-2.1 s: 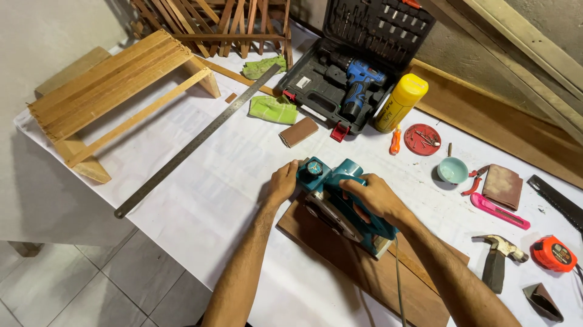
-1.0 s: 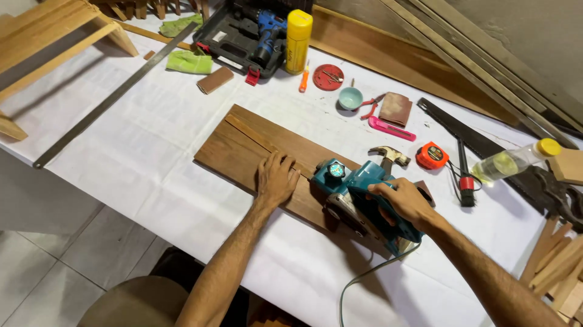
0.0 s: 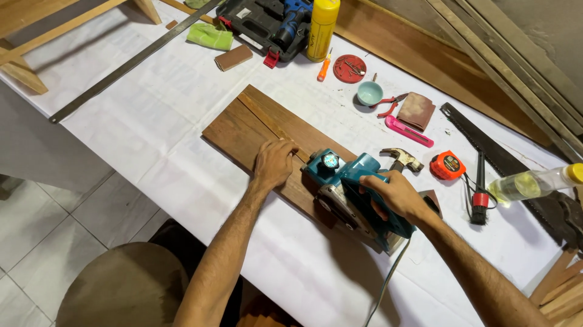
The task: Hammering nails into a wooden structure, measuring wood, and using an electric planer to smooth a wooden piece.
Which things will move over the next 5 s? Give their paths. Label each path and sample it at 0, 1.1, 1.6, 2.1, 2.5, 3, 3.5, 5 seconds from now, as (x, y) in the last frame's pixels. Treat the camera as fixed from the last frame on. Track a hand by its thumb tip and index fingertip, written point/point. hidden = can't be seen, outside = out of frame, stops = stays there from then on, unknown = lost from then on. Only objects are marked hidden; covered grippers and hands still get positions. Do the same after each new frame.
teal electric planer: (357, 198) (292, 134) (268, 113) (255, 104) (261, 112) (353, 192) (394, 241) (306, 150)
thin wooden strip: (293, 148) (253, 105) (326, 170) (315, 162) (319, 167) (287, 147) (296, 150) (261, 116)
left hand: (290, 153)/(297, 148) (235, 94)/(243, 86) (228, 82)/(236, 70) (222, 75)/(229, 70) (223, 84)/(226, 78) (297, 154)/(294, 147) (314, 172)/(309, 163) (241, 100)/(244, 93)
right hand: (364, 179)/(368, 199) (297, 115)/(302, 137) (270, 94)/(277, 115) (254, 83)/(259, 103) (260, 90)/(266, 110) (360, 178)/(367, 200) (410, 230)/(416, 252) (310, 135)/(316, 156)

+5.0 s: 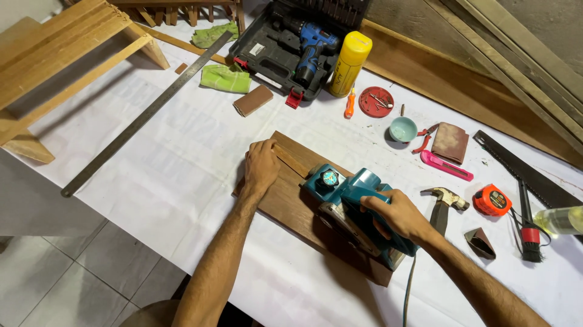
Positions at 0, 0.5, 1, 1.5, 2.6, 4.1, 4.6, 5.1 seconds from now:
teal electric planer: (361, 213) (328, 189) (307, 171) (329, 196) (464, 308) (336, 194) (306, 177) (324, 189)
thin wooden strip: (294, 164) (385, 239) (373, 227) (389, 244) (339, 205) (284, 154) (368, 231) (381, 240)
left hand: (272, 150)/(273, 141) (266, 140)/(268, 122) (262, 129)/(265, 118) (278, 154)/(276, 143) (355, 224)/(356, 218) (269, 150)/(276, 143) (263, 139)/(264, 121) (274, 163)/(276, 152)
right hand: (365, 199)/(371, 219) (331, 172)/(337, 193) (306, 151)/(313, 172) (330, 178)/(336, 195) (480, 299)/(477, 315) (342, 177)/(346, 196) (305, 155)/(311, 174) (328, 165)/(330, 182)

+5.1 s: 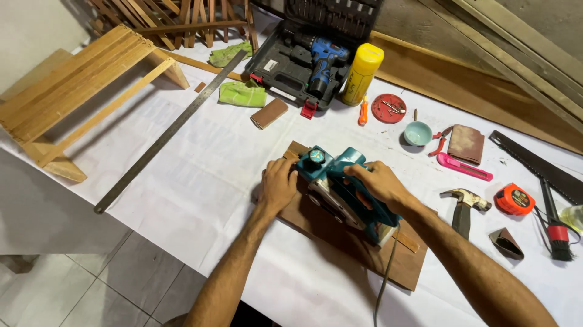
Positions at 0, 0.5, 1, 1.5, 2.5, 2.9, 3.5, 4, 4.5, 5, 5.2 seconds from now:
teal electric planer: (346, 193) (489, 292) (510, 318) (455, 279) (374, 223) (338, 193) (323, 183) (387, 224) (466, 275) (485, 294) (472, 287)
thin wooden strip: (405, 242) (346, 207) (349, 214) (345, 209) (306, 176) (288, 160) (389, 239) (322, 185) (340, 202) (347, 209) (344, 208)
left hand: (293, 170)/(294, 160) (357, 219)/(365, 203) (355, 218)/(356, 214) (353, 217)/(353, 212) (279, 164)/(273, 144) (274, 157)/(276, 145) (273, 152)/(275, 148) (322, 176)/(315, 171) (325, 185)/(318, 181) (333, 204)/(322, 196) (332, 205)/(321, 198)
right hand: (348, 170)/(351, 186) (503, 275)/(507, 299) (530, 306)/(523, 322) (468, 265)/(466, 282) (382, 208)/(395, 233) (340, 172)/(347, 193) (322, 162)/(331, 180) (392, 204)/(402, 228) (478, 257)/(489, 287) (496, 275)/(501, 296) (487, 270)/(493, 291)

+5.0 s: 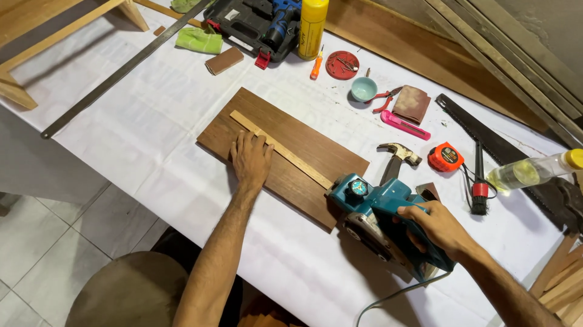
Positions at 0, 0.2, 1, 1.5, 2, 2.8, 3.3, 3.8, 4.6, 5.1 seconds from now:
teal electric planer: (389, 225) (379, 219) (292, 162) (260, 134) (245, 120) (393, 229) (386, 226) (335, 181) (260, 126) (245, 121)
thin wooden strip: (286, 153) (284, 153) (249, 127) (327, 185) (313, 173) (287, 154) (287, 155) (282, 149) (326, 181) (317, 179)
left hand: (272, 147)/(264, 139) (272, 149)/(263, 141) (233, 116)/(236, 108) (220, 102)/(227, 98) (213, 98)/(215, 93) (311, 166)/(306, 162) (310, 169)/(305, 165) (281, 143)/(281, 146) (224, 102)/(229, 102) (210, 101)/(213, 97)
right hand: (400, 208)/(403, 229) (392, 203)/(397, 224) (292, 141)/(300, 162) (258, 113)/(265, 133) (239, 98)/(249, 119) (407, 215)/(418, 239) (399, 208)/(408, 233) (342, 161)/(351, 184) (259, 105)/(266, 126) (243, 97)/(249, 117)

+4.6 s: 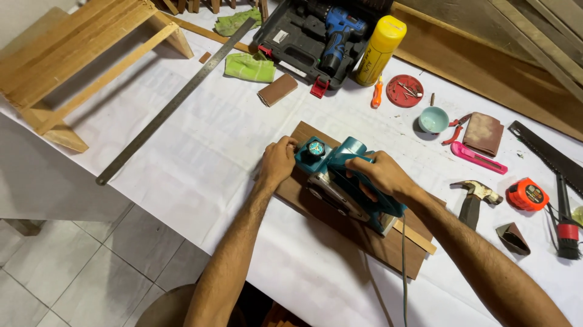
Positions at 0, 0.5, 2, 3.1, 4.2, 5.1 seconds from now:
teal electric planer: (350, 184) (332, 178) (511, 313) (372, 213) (370, 211) outside
thin wooden strip: (413, 236) (402, 234) (353, 199) (305, 165) (419, 268) (385, 238)
left hand: (291, 144)/(294, 143) (277, 144)/(279, 139) (360, 205)/(361, 200) (289, 154)/(294, 140) (324, 182)/(324, 175) outside
right hand: (350, 162)/(355, 182) (331, 152)/(334, 171) (521, 290)/(531, 316) (378, 193)/(388, 216) (371, 181)/(374, 202) outside

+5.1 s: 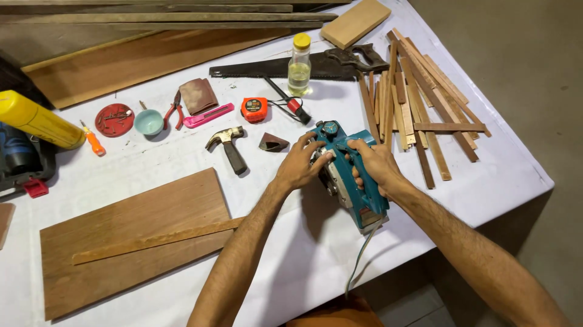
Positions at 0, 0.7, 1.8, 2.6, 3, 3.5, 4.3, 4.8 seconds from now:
teal electric planer: (350, 176) (346, 155) (330, 143) (330, 143) hidden hidden hidden hidden
thin wooden strip: (164, 240) (164, 240) (164, 240) (105, 272) outside outside outside outside
left hand: (330, 156)/(324, 142) (325, 136)/(319, 127) (283, 154)/(275, 142) (146, 250)/(139, 248) (7, 300)/outside outside outside outside
right hand: (350, 143)/(349, 159) (347, 124)/(342, 140) (287, 138)/(287, 122) (191, 231)/(177, 215) (34, 233)/(5, 243) outside outside outside

